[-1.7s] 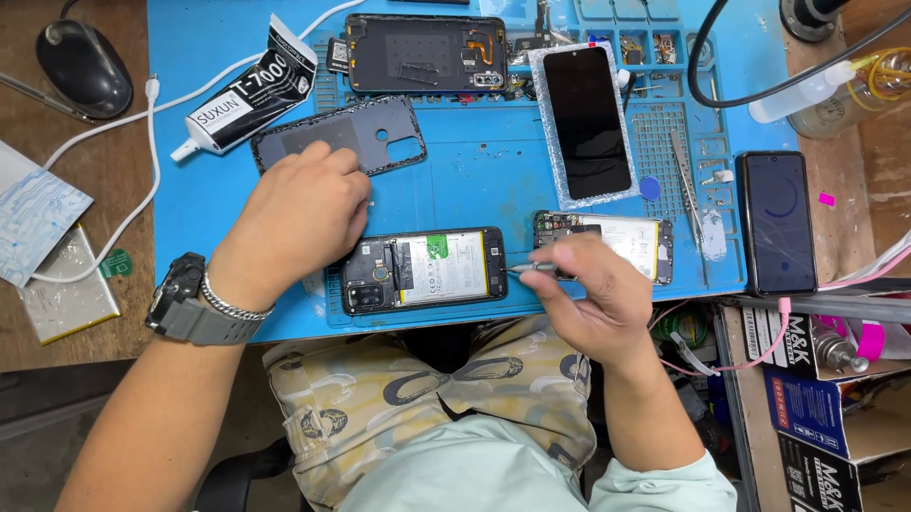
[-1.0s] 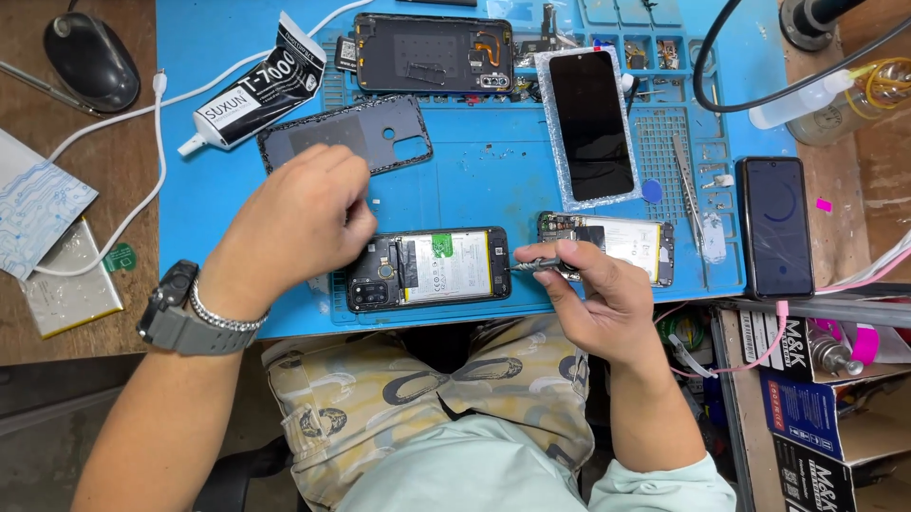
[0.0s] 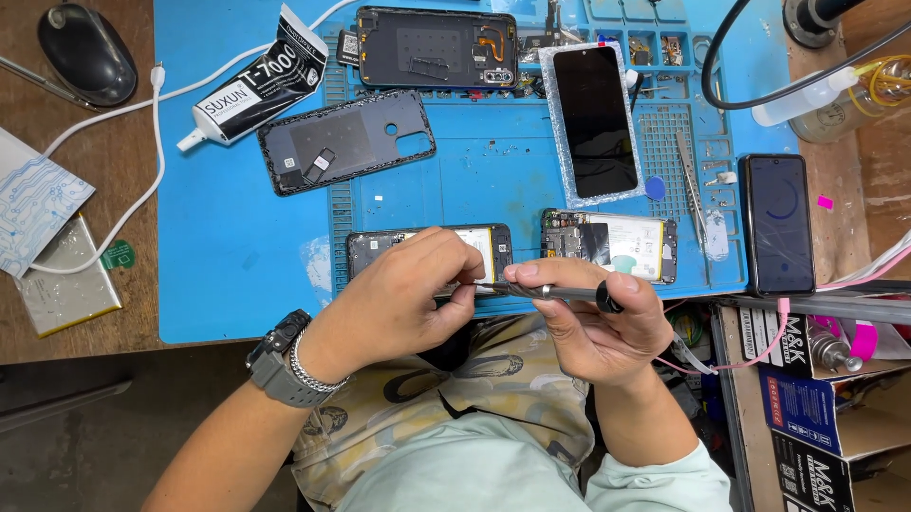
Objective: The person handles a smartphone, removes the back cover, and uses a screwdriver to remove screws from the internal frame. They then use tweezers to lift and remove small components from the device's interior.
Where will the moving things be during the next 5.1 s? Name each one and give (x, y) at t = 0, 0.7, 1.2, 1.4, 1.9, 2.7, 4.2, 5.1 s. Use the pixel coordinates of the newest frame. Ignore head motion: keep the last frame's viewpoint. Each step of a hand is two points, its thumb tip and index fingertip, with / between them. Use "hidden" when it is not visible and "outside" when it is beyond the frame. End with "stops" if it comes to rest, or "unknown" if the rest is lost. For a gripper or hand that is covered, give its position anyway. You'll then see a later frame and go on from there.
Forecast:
precision screwdriver with black cap: (549, 292) (546, 276) (565, 274) (563, 266) (561, 252) (563, 250) (567, 257) (549, 295)
left hand: (468, 284)/(469, 291) (469, 288)/(486, 270) (362, 236)/(367, 208) (358, 238)/(360, 207) (359, 235)/(358, 207) (356, 235)/(357, 210) (480, 319)/(480, 309) (478, 323)/(486, 307)
right hand: (544, 303)/(623, 276) (544, 291)/(611, 256) (564, 290)/(611, 241) (561, 279)/(607, 226) (559, 256)/(606, 200) (567, 251)/(613, 198) (565, 266)/(627, 214) (540, 307)/(588, 274)

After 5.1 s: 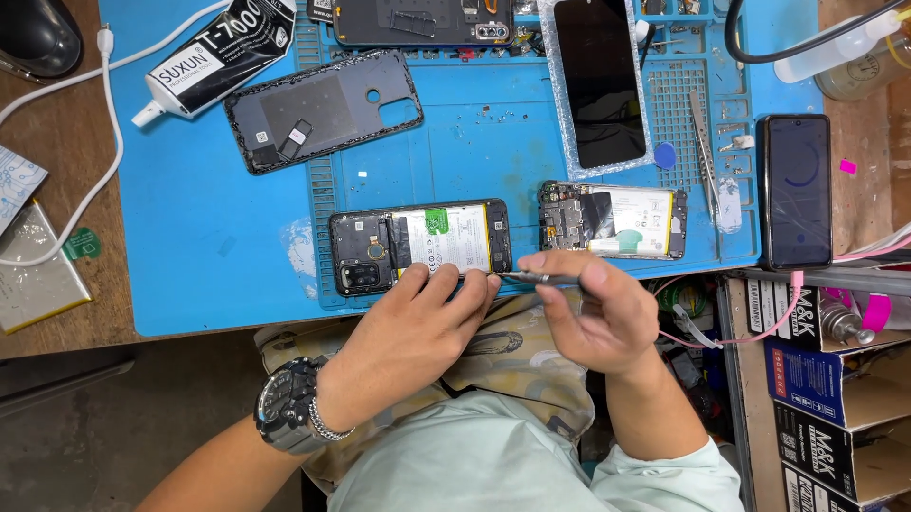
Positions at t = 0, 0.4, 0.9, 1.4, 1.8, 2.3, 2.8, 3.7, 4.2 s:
precision screwdriver with black cap: (548, 279) (536, 302) (534, 289) (532, 276) (560, 285) (555, 276) (548, 275) (552, 286) (546, 282)
left hand: (472, 308)/(480, 291) (393, 253)/(398, 242) (352, 183)/(343, 187) (431, 259)/(425, 265) (487, 279)/(472, 274) (501, 283)/(490, 271) (501, 295)/(495, 269) (355, 188)/(345, 193) (431, 247)/(446, 246)
right hand: (539, 290)/(590, 256) (535, 312)/(541, 316) (530, 301)/(547, 289) (529, 287)/(559, 263) (542, 295)/(620, 257) (540, 286)/(594, 249) (534, 285)/(564, 251) (544, 292)/(567, 280) (535, 293)/(559, 271)

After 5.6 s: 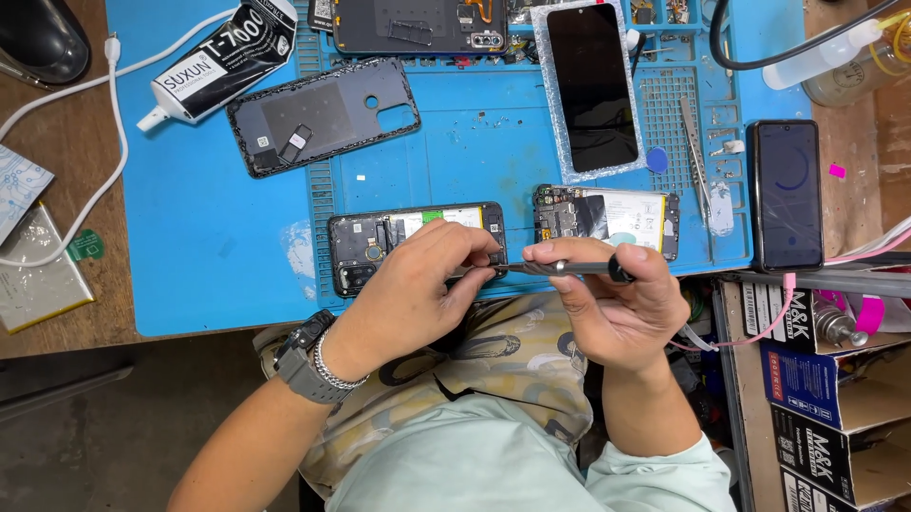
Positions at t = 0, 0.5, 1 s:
precision screwdriver with black cap: (562, 267) (559, 262) (537, 231)
left hand: (485, 271)/(494, 262) (487, 267)/(494, 254) (492, 298)/(480, 260)
right hand: (555, 282)/(622, 244) (553, 275)/(624, 234) (539, 243)/(573, 203)

